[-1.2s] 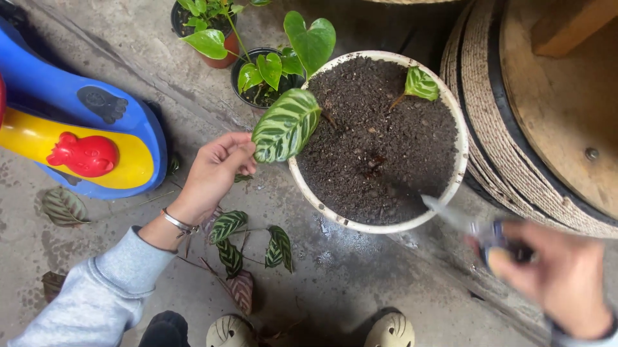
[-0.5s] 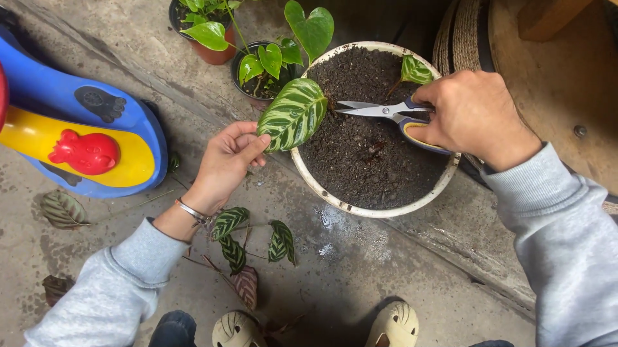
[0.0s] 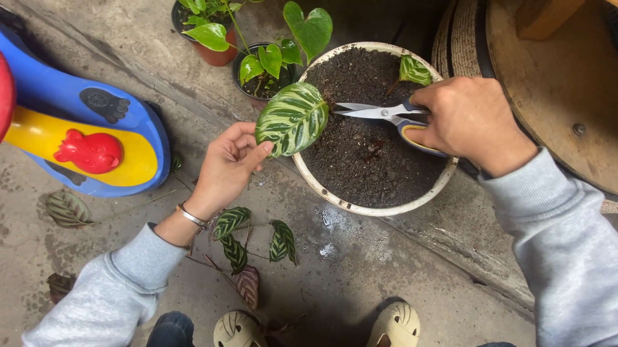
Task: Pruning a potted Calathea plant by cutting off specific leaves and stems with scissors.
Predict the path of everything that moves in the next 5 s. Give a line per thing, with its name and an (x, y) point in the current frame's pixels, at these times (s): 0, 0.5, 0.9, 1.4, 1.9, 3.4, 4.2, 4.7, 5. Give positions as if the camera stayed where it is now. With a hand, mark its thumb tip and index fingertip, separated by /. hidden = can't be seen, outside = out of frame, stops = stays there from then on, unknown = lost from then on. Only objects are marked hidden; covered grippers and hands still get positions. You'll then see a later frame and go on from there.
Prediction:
scissors with blue and yellow handles: (388, 114) (397, 114) (380, 115) (377, 114) (374, 113) (463, 181) (465, 173) (465, 174) (478, 185)
large striped calathea leaf: (292, 119) (291, 114) (282, 117) (280, 114) (278, 114) (276, 199) stops
left hand: (272, 147)/(269, 135) (264, 149)/(266, 135) (255, 144)/(260, 134) (255, 142)/(258, 134) (255, 142)/(259, 134) (412, 71)/(413, 53) (403, 65)/(403, 56) (410, 62)/(417, 51) (418, 74)/(417, 69)
right hand: (405, 132)/(422, 111) (414, 134)/(435, 116) (394, 135)/(408, 106) (392, 135)/(404, 105) (388, 130)/(412, 113) (478, 203)/(491, 185) (474, 199)/(495, 184) (475, 200)/(494, 187) (490, 210)/(504, 195)

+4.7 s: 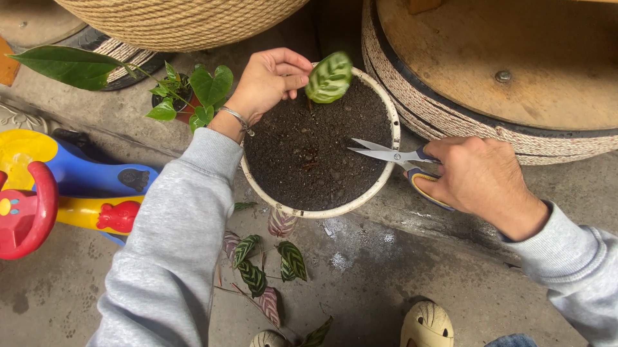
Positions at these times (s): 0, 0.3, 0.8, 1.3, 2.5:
scissors with blue and yellow handles: (400, 157) (412, 164) (529, 192) (434, 174) hidden
left hand: (309, 77)/(309, 67) (292, 91)/(288, 87) (157, 273)/(160, 256) (170, 322)/(171, 308) outside
right hand: (415, 179)/(435, 161) (428, 186)/(443, 167) (522, 230)/(538, 207) (451, 231)/(478, 173) unknown

